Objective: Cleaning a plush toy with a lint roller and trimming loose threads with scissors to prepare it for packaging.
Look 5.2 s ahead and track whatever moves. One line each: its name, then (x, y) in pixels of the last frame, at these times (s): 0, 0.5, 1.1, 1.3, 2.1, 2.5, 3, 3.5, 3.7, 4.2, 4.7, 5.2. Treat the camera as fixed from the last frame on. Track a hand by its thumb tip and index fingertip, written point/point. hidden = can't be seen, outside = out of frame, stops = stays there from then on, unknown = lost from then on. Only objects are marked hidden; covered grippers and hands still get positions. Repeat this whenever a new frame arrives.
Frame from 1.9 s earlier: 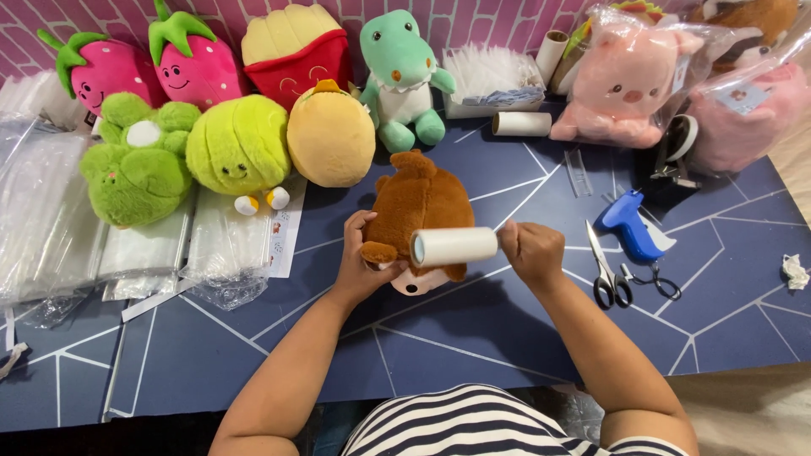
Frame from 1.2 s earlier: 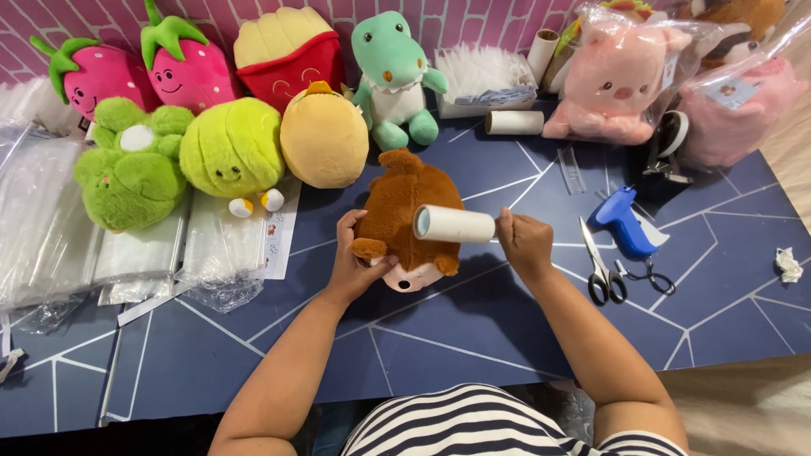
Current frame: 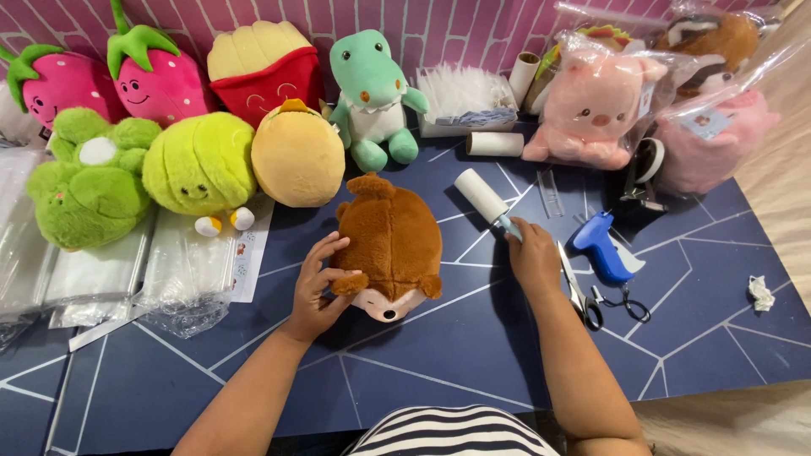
brown plush animal with pale belly: (389, 247) (388, 247) (373, 248) (362, 243) (339, 264) (337, 248) (339, 264) (331, 250) (345, 255) (340, 239) (363, 238) (381, 239)
lint roller with light blue handle: (492, 208) (489, 209) (456, 213) (471, 214) (440, 219) (424, 242) (432, 232) (433, 258) (442, 224) (412, 261) (434, 253) (405, 273)
left hand: (361, 285)/(360, 274) (369, 289)/(340, 234) (313, 245)/(329, 235) (315, 239)/(329, 228) (294, 279)/(295, 261) (298, 294)/(296, 271) (304, 297)/(297, 270) (307, 303)/(296, 269) (307, 306)/(294, 269) (347, 267)/(327, 224) (350, 271)/(327, 223) (359, 284)/(304, 222)
right hand: (508, 236)/(513, 221) (504, 239)/(511, 224) (467, 244)/(462, 242) (476, 244)/(467, 254) (455, 251)/(437, 251) (443, 269)/(435, 258) (451, 259)/(439, 269) (450, 278)/(441, 265) (457, 256)/(445, 257) (432, 279)/(428, 257) (450, 278)/(443, 262) (426, 286)/(418, 272)

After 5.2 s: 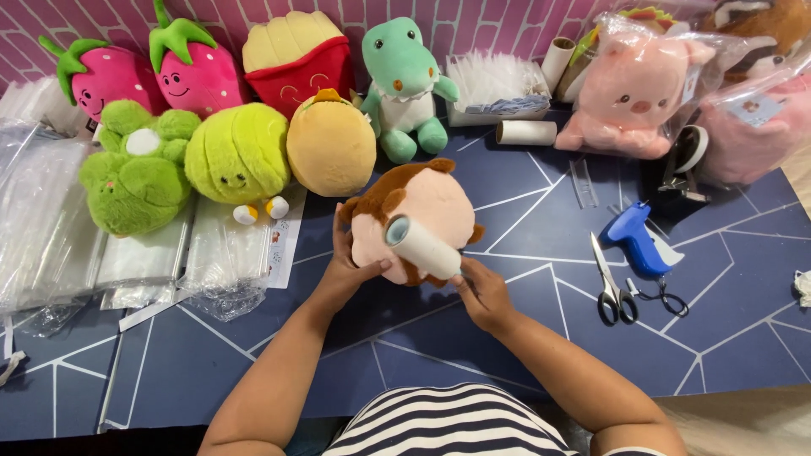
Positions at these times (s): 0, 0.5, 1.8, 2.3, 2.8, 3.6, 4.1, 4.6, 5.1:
brown plush animal with pale belly: (412, 223) (400, 223) (394, 219) (398, 219) (397, 213) (421, 223) (442, 232) (440, 245) (443, 249)
lint roller with light blue handle: (435, 257) (455, 221) (442, 237) (443, 237) (523, 189) (511, 204) stops
left hand: (390, 266)/(337, 206) (380, 257)/(338, 206) (347, 229)/(380, 234) (350, 231)/(381, 238) (347, 233)/(378, 231) (401, 263)/(373, 240) (430, 285)/(400, 301) (442, 255)/(440, 227) (454, 254)/(457, 222)
right hand: (455, 271)/(447, 257) (472, 252)/(475, 235) (458, 264)/(459, 250) (461, 264)/(461, 253) (524, 222)/(509, 228) (477, 244)/(474, 215) (465, 281)/(483, 243) (463, 293)/(470, 266) (490, 251)/(485, 241)

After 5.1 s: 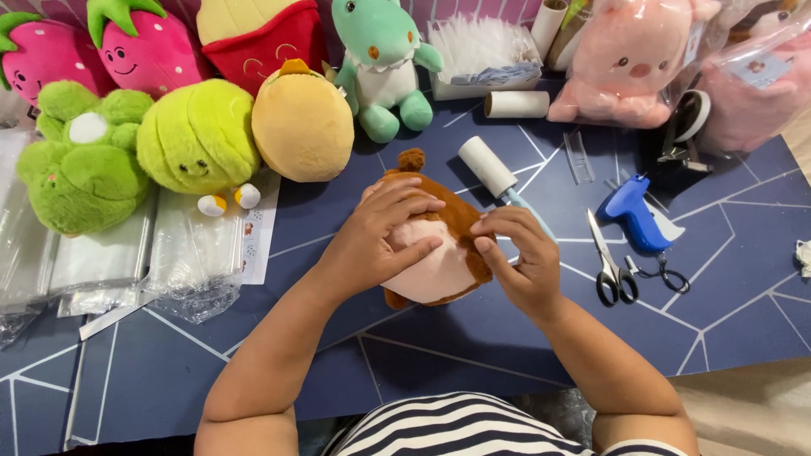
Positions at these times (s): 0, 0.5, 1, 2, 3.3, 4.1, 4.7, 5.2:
brown plush animal with pale belly: (428, 238) (423, 241) (424, 240) (425, 241) (427, 239) (444, 250) (440, 252) (397, 247)
black-handled scissors: (610, 266) (610, 266) (610, 266) (610, 266) (610, 266) (605, 264) (601, 205) (492, 240)
left hand: (440, 244)/(442, 207) (426, 236)/(432, 223) (430, 241)/(432, 234) (424, 243)/(428, 231) (421, 233)/(421, 224) (423, 242)/(427, 223) (423, 229)/(440, 219) (383, 203)/(401, 191)
right hand: (479, 238)/(474, 228) (436, 234)/(440, 227) (453, 222)/(450, 226) (443, 238)/(436, 242) (467, 238)/(456, 235) (613, 290)/(610, 279) (611, 237)/(626, 211) (493, 247)/(485, 223)

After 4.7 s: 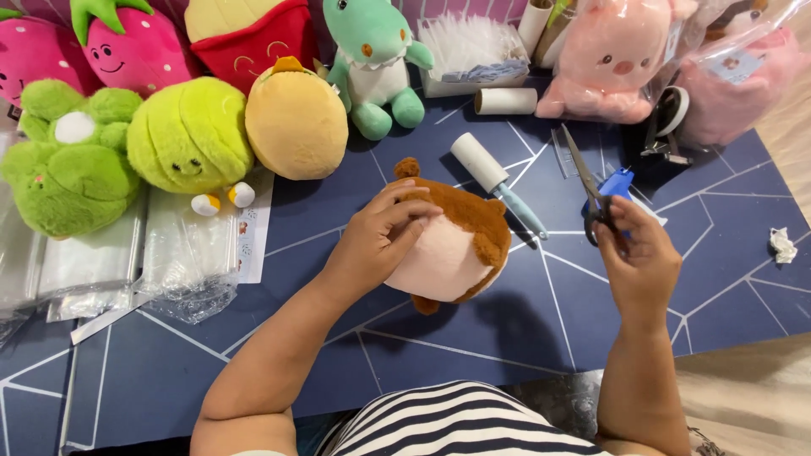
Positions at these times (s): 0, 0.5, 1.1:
brown plush animal with pale belly: (441, 242) (400, 238) (405, 236)
black-handled scissors: (593, 195) (490, 231) (460, 236)
left hand: (424, 221)/(440, 210) (386, 194)/(402, 182) (412, 222)/(419, 212)
right hand: (602, 226)/(616, 201) (490, 238)/(482, 214) (483, 247)/(469, 222)

